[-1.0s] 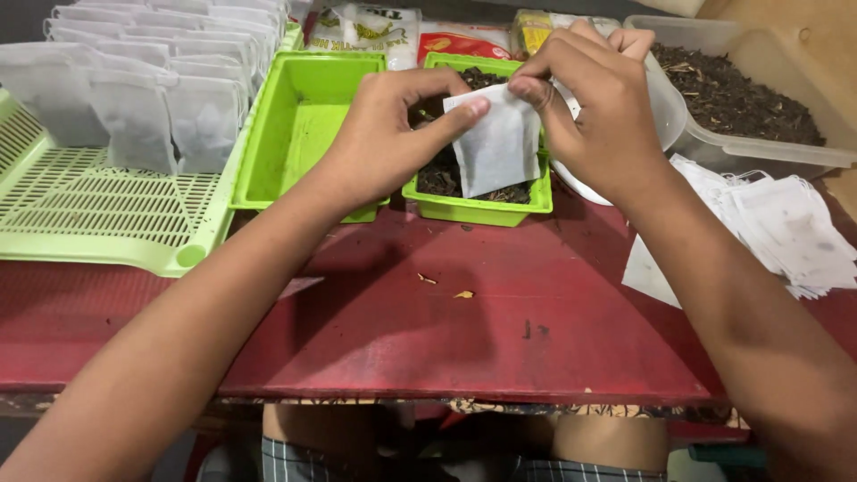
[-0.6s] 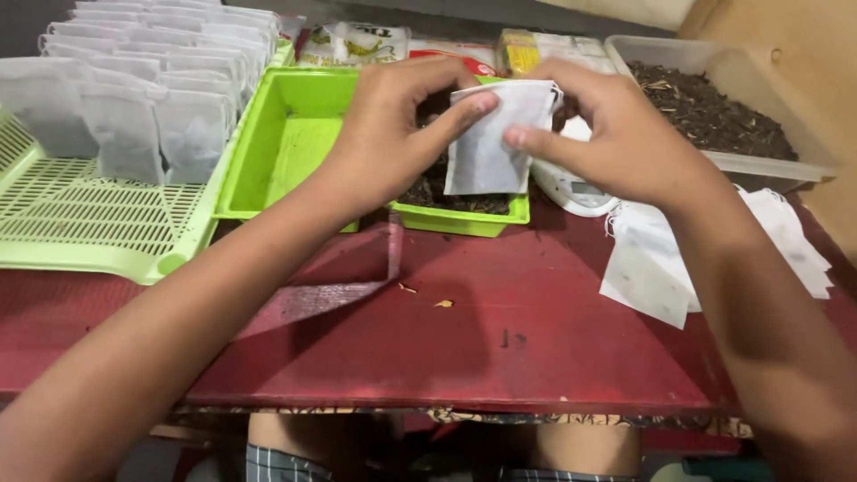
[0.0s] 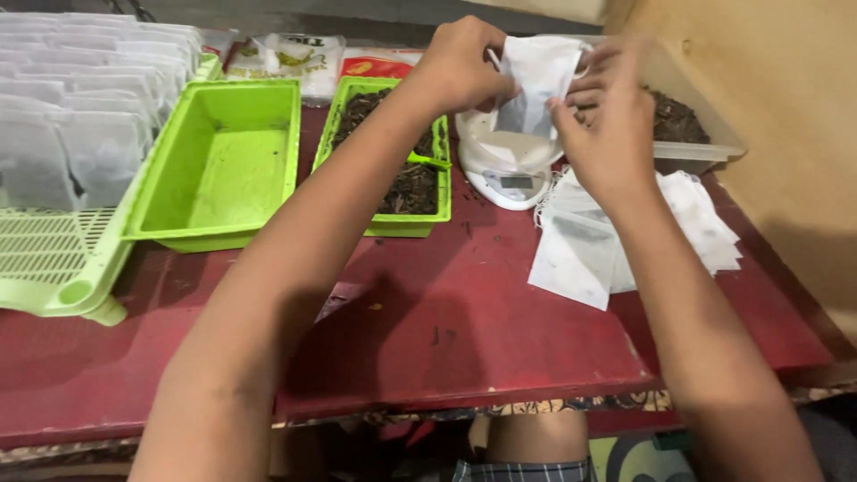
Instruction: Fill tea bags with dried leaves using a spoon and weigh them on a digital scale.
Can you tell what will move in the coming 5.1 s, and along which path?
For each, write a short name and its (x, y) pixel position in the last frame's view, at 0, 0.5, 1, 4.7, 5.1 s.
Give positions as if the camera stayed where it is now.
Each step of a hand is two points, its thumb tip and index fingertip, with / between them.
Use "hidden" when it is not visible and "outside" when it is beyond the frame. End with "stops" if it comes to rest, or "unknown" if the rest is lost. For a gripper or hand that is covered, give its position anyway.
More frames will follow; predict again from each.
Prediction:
white drawstring tea bag: (536, 83) (523, 121) (514, 124) (506, 116) (506, 116)
left hand: (507, 93)/(507, 81) (492, 106)/(496, 102) (515, 100)/(505, 84) (366, 45)/(358, 72) (363, 37)/(350, 32)
right hand: (555, 103)/(580, 75) (549, 94)/(529, 124) (577, 77)/(558, 79) (490, 160)/(498, 163) (584, 75)/(565, 95)

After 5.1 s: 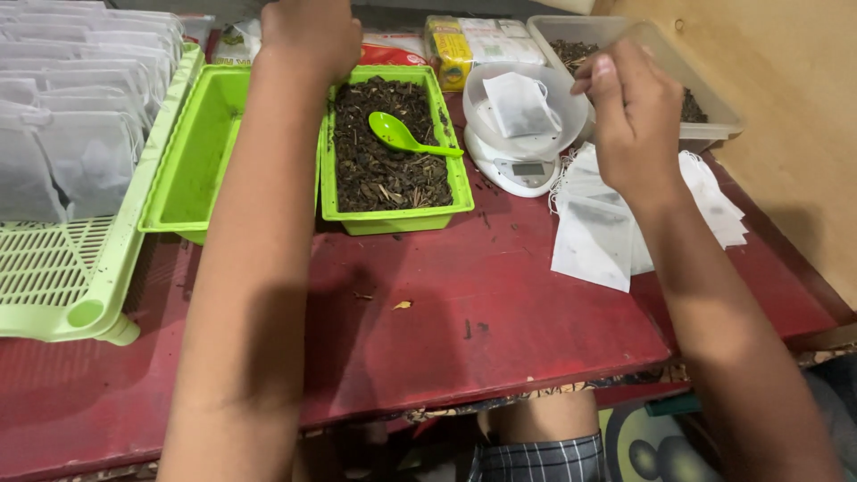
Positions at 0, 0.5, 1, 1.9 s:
left hand: (355, 20)/(339, 16) (322, 70)/(328, 64) (323, 70)/(320, 58) (323, 70)/(318, 64)
right hand: (607, 58)/(581, 79) (599, 76)/(574, 87) (598, 75)/(564, 85) (604, 68)/(561, 85)

